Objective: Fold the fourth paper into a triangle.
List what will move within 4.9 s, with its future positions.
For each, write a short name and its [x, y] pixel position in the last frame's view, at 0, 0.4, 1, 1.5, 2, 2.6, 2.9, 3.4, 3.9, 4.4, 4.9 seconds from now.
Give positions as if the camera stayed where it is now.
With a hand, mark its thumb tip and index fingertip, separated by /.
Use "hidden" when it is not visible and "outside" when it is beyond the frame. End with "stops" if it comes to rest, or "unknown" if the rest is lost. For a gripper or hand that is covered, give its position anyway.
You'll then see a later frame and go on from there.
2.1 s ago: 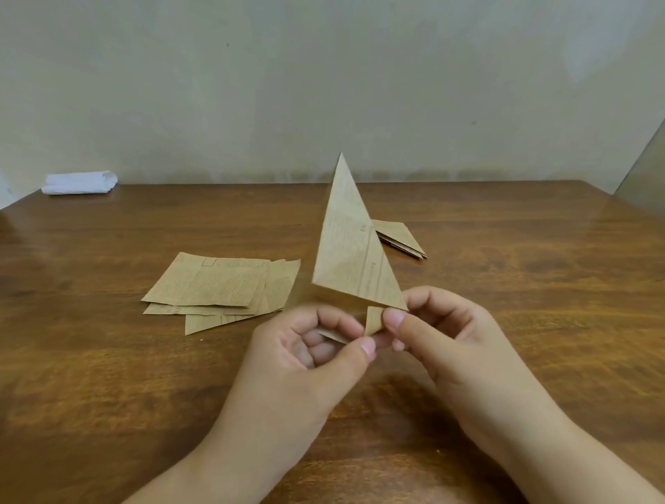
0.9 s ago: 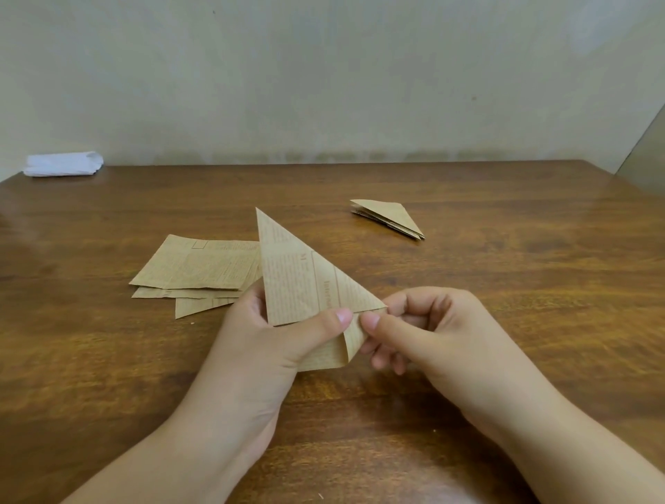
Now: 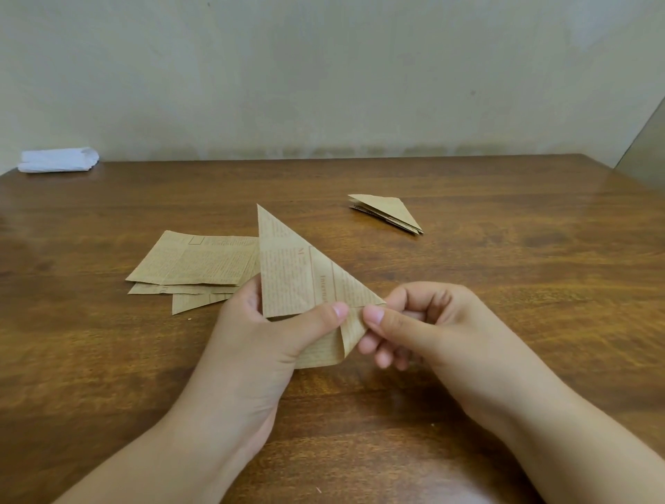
brown printed paper: [308, 286] [306, 286] [311, 288] [312, 292] [308, 290] [312, 303] [313, 301] [329, 309] [342, 313] [345, 316] [343, 308]
left hand: [351, 314]/[335, 272] [352, 312]/[333, 268] [356, 318]/[341, 278] [346, 311]/[337, 277] [352, 317]/[335, 279] [348, 330]/[334, 286] [350, 329]/[332, 283] [344, 316]/[292, 261] [363, 343]/[375, 342] [365, 347]/[371, 357] [371, 350]/[361, 361]
right hand: [363, 313]/[365, 338] [365, 306]/[371, 330] [354, 326]/[361, 347] [356, 327]/[359, 351] [356, 323]/[359, 350] [355, 329]/[369, 353] [354, 334]/[365, 358] [356, 338]/[377, 372] [357, 338]/[390, 355] [370, 352]/[377, 357] [356, 362]/[368, 364]

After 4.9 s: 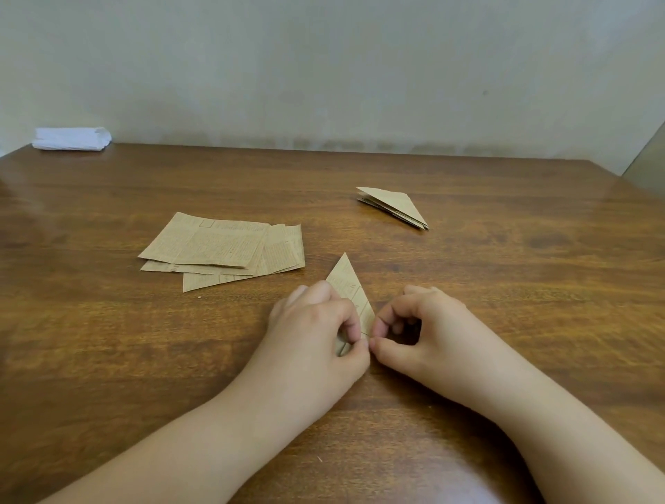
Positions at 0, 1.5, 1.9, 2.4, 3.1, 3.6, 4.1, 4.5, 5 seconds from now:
brown printed paper: [349, 294] [346, 312] [337, 309] [327, 307] [337, 314] [332, 313] [329, 323] [340, 318] [332, 325]
left hand: [374, 336]/[364, 345] [326, 323]/[340, 326] [313, 333]/[343, 310] [333, 315]/[315, 321] [333, 312]/[332, 314] [323, 309]/[322, 280] [288, 280]/[309, 292] [350, 331]/[343, 333] [309, 342]/[307, 333]
right hand: [359, 345]/[370, 348] [364, 363]/[365, 346] [360, 349]/[358, 342] [368, 328]/[361, 329] [358, 315]/[372, 321] [358, 324]/[377, 324] [425, 328]/[384, 333] [339, 329]/[349, 335] [382, 322]/[394, 333]

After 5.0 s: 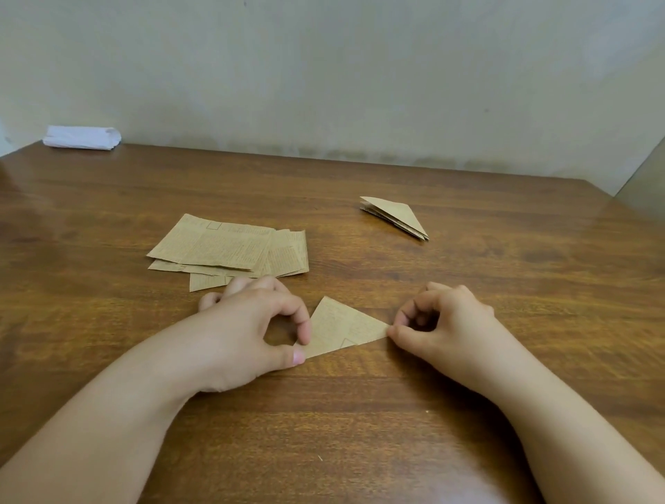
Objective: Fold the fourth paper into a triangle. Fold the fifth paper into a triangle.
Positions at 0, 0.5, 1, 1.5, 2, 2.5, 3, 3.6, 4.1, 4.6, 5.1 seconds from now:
brown printed paper: [338, 327] [340, 333] [402, 209] [383, 199] [398, 208] stops
brown printed paper: [212, 242] [212, 242] [212, 242] [212, 242] [220, 238] [296, 220] [350, 211] [338, 212] [344, 244] [326, 247] [345, 216]
left hand: [312, 344]/[310, 335] [315, 342]/[304, 321] [270, 252]/[271, 242] [268, 254]/[261, 227] [256, 246]/[264, 248] [280, 255]/[258, 164] [303, 266]/[320, 201] [292, 260]/[321, 218] [292, 251]/[266, 138] [270, 263]/[300, 215] [316, 265]/[307, 244]
right hand: [382, 328]/[394, 339] [361, 320]/[380, 323] [421, 223]/[429, 219] [376, 212]/[377, 206] [269, 258]/[256, 241] [360, 254]/[353, 240] [415, 259]/[407, 247] [386, 264]/[398, 203] [392, 275]/[388, 250] [392, 265]/[386, 238] [407, 254]/[398, 249]

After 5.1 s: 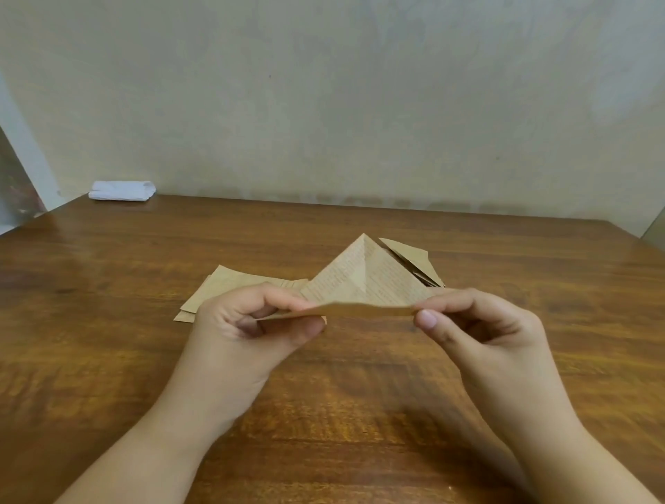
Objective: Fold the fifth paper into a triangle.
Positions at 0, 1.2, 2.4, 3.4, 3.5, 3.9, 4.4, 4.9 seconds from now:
brown printed paper: [359, 288] [320, 379] [322, 367] [337, 357] [345, 335] [341, 331] [373, 374] [396, 362]
left hand: [331, 333]/[323, 313] [369, 360]/[353, 285] [345, 343]/[344, 315] [353, 330]/[333, 281] [373, 352]/[355, 295] [336, 300]/[359, 293] [334, 321]/[340, 314] [334, 335]/[344, 322]
right hand: [421, 323]/[411, 316] [369, 343]/[394, 348] [400, 320]/[385, 336] [367, 337]/[370, 349] [377, 323]/[383, 341] [351, 340]/[354, 300] [349, 364]/[376, 377] [385, 329]/[392, 342]

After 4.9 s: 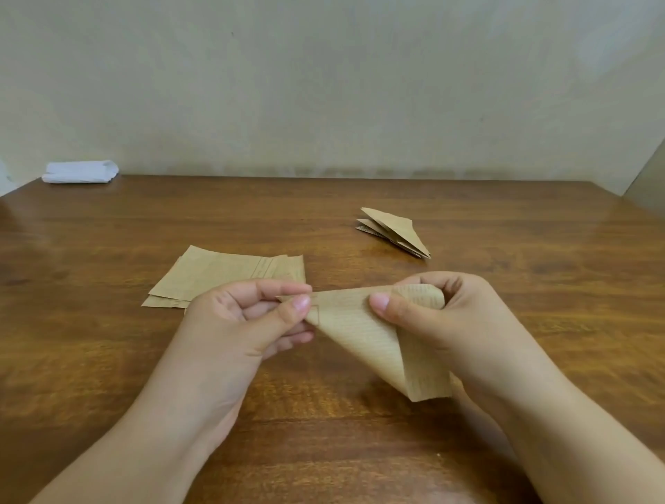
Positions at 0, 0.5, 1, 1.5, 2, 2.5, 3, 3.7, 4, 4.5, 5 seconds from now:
brown printed paper: [379, 333] [381, 331] [383, 334] [376, 328] [374, 334] [378, 329] [380, 329] [380, 329] [384, 336] [372, 356] [359, 358]
left hand: [311, 309]/[321, 294] [311, 308]/[320, 295] [316, 306]/[317, 287] [297, 293]/[309, 293] [312, 315]/[312, 292] [313, 312]/[321, 287] [314, 313]/[323, 288] [314, 314]/[321, 291] [318, 319]/[314, 290] [326, 344]/[355, 340] [345, 351]/[353, 357]
right hand: [366, 299]/[375, 313] [367, 299]/[377, 311] [374, 302]/[378, 312] [373, 301]/[374, 309] [368, 311]/[362, 314] [376, 308]/[361, 308] [381, 303]/[365, 306] [377, 301]/[366, 313] [368, 305]/[375, 322] [354, 336]/[374, 337] [349, 331]/[339, 323]

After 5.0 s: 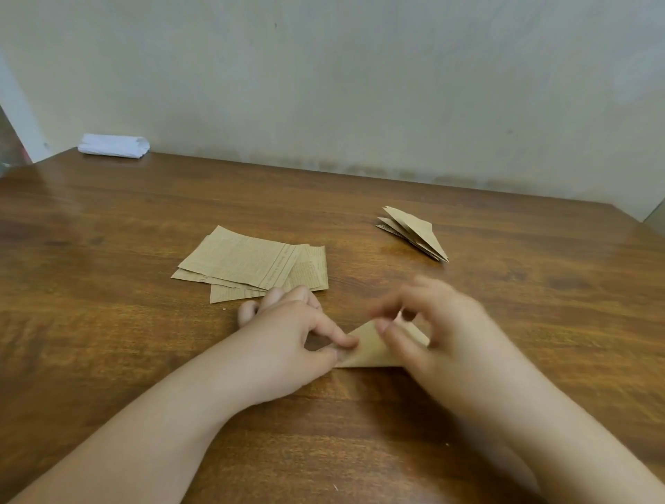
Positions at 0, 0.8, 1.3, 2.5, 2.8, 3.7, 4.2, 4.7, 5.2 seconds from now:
brown printed paper: [377, 346] [377, 340] [391, 349] [371, 345] [368, 346] [387, 349] [400, 372] [397, 383] [392, 365]
left hand: [363, 339]/[371, 345] [366, 342]/[367, 335] [361, 345]/[367, 340] [329, 345]/[328, 353] [312, 349]/[334, 350] [332, 351]/[324, 348] [329, 336]/[330, 339] [334, 310]/[341, 306] [329, 290]/[319, 253]
right hand: [372, 319]/[362, 311] [347, 345]/[369, 371] [422, 364]/[432, 383] [366, 350]/[378, 365] [366, 350]/[378, 366] [409, 378]/[428, 389] [377, 333]/[392, 296] [372, 387]/[374, 341] [378, 345]/[399, 338]

